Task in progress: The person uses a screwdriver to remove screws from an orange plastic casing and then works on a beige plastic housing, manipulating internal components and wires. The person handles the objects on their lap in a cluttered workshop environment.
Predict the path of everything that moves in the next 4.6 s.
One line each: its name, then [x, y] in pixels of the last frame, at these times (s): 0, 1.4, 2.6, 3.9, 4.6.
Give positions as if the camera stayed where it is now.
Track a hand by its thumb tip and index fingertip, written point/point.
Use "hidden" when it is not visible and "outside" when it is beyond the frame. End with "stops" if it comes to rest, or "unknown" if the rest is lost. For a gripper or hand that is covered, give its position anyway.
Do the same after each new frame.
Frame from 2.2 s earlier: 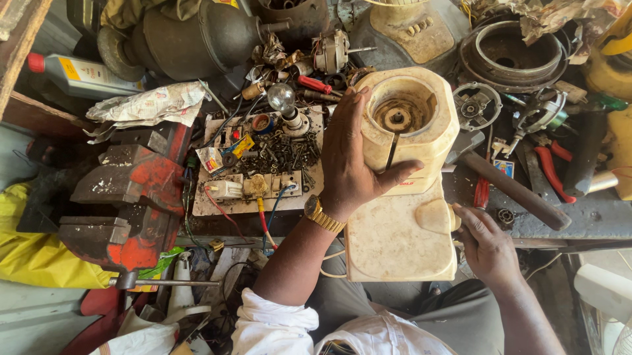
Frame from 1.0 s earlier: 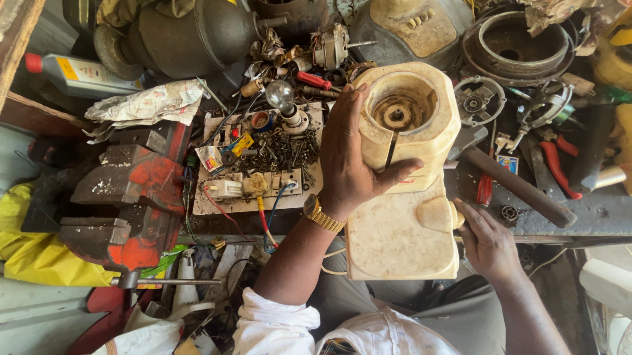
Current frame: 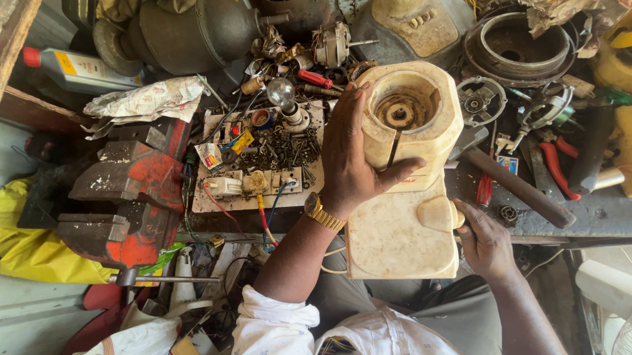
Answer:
beige plastic mixer grinder base: [405, 168] [402, 168] [395, 178] [403, 179] [393, 184]
left hand: [421, 167]/[361, 90] [421, 165]/[360, 90] [423, 167]/[369, 96] [426, 167]/[367, 94] [414, 174]/[355, 104]
right hand: [459, 224]/[459, 202] [459, 217]/[469, 204] [428, 84]/[404, 73] [413, 65]/[438, 63] [500, 167]/[496, 158]

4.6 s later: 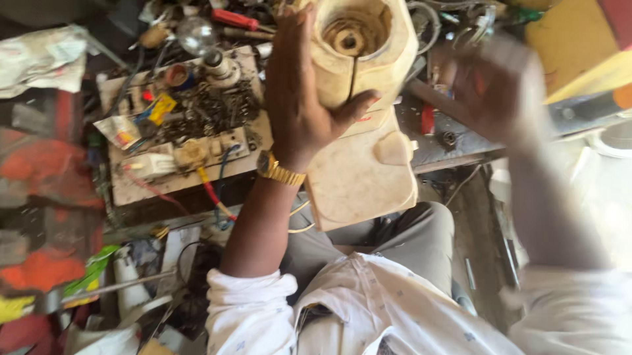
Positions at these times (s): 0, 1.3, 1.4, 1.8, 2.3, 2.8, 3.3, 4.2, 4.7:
beige plastic mixer grinder base: [357, 110] [365, 111] [365, 111] [362, 110] [362, 111] [362, 121] [350, 129] [372, 131] [367, 143]
left hand: [376, 97]/[302, 17] [383, 99]/[308, 20] [383, 100]/[307, 21] [380, 99]/[305, 20] [377, 104]/[302, 29] [381, 112]/[311, 42] [382, 113]/[311, 47] [387, 119]/[320, 51] [376, 124]/[318, 63]
right hand: [455, 77]/[450, 69] [423, 134]/[411, 140] [423, 135]/[411, 136] [423, 143]/[413, 140] [425, 150]/[414, 147] [418, 175]/[415, 151] [421, 175]/[418, 154] [389, 185]/[412, 139] [399, 182]/[413, 152]

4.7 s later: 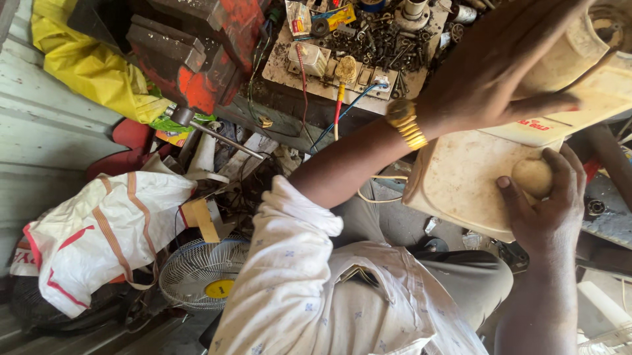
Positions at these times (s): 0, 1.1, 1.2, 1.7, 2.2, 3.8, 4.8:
beige plastic mixer grinder base: [518, 123] [524, 112] [522, 112] [529, 116] [532, 115] outside [544, 111]
left hand: [563, 106]/outside [353, 53]/[346, 64] [352, 52]/[344, 61] [357, 53]/[354, 54] [352, 51]/[349, 52] outside outside
right hand: [504, 182]/[546, 162] [506, 176]/[558, 147] [503, 171]/[552, 150] [506, 175]/[559, 151] [504, 180]/[557, 153] [583, 261]/outside [507, 201]/[509, 199]

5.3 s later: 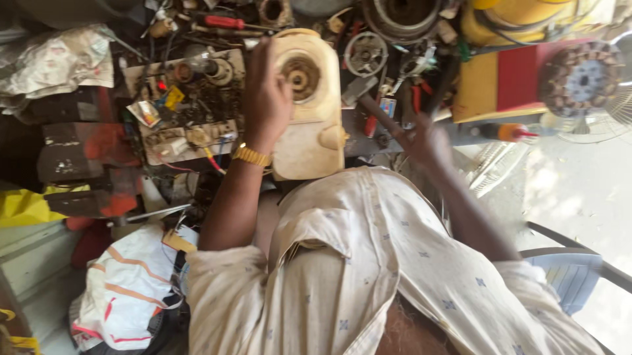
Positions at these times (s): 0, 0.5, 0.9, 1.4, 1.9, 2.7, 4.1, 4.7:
beige plastic mixer grinder base: [306, 106] [330, 117] [326, 119] [322, 119] [324, 122] [321, 127] [327, 130] [327, 131]
green-handled screwdriver: [463, 47] [410, 78] [378, 97] [145, 132] [228, 108] [217, 144] [286, 99] [337, 85]
left hand: [279, 76]/[271, 39] [308, 92]/[300, 60] [324, 102]/[328, 79] [319, 99]/[336, 87] [326, 111]/[339, 95] [322, 105]/[332, 96] [315, 103]/[326, 91] [314, 104]/[326, 92]
right hand: [396, 133]/[407, 124] [456, 70]/[459, 66] [457, 98]/[462, 91] [348, 101]/[349, 82] [351, 82]/[358, 58] [353, 93]/[354, 74] [353, 94]/[366, 75] [364, 95]/[371, 86]

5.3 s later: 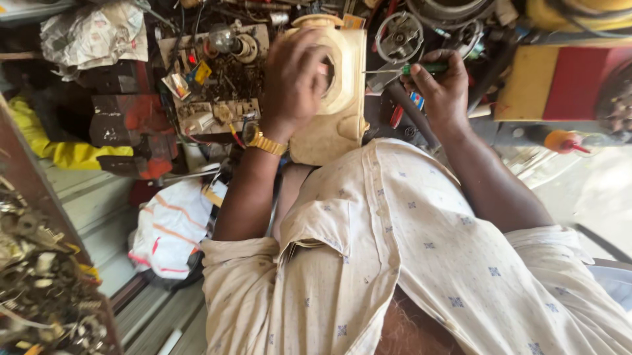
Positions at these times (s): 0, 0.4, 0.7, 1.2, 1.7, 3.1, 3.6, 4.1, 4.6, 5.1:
beige plastic mixer grinder base: [328, 91] [336, 81] [338, 78] [344, 78] [341, 77] [329, 83] [327, 84] [325, 85] [329, 80] [330, 78]
green-handled screwdriver: [410, 70] [408, 68] [403, 66] [399, 70] [396, 63] [389, 66] stops
left hand: [324, 66]/[324, 49] [367, 93]/[357, 38] [367, 89]/[365, 55] [370, 85]/[367, 54] [370, 85]/[368, 56] [373, 88]/[367, 56] [370, 86]/[366, 59] [370, 85]/[366, 58] [374, 88]/[368, 57] [374, 89]/[369, 59]
right hand: [416, 63]/[428, 57] [411, 63]/[423, 57] [409, 62]/[412, 62] [413, 56]/[415, 57] [413, 52]/[408, 55] [405, 50]/[405, 47] [408, 48]/[404, 50] [407, 48]/[406, 44] [401, 47]/[403, 42] [395, 44]/[397, 46]

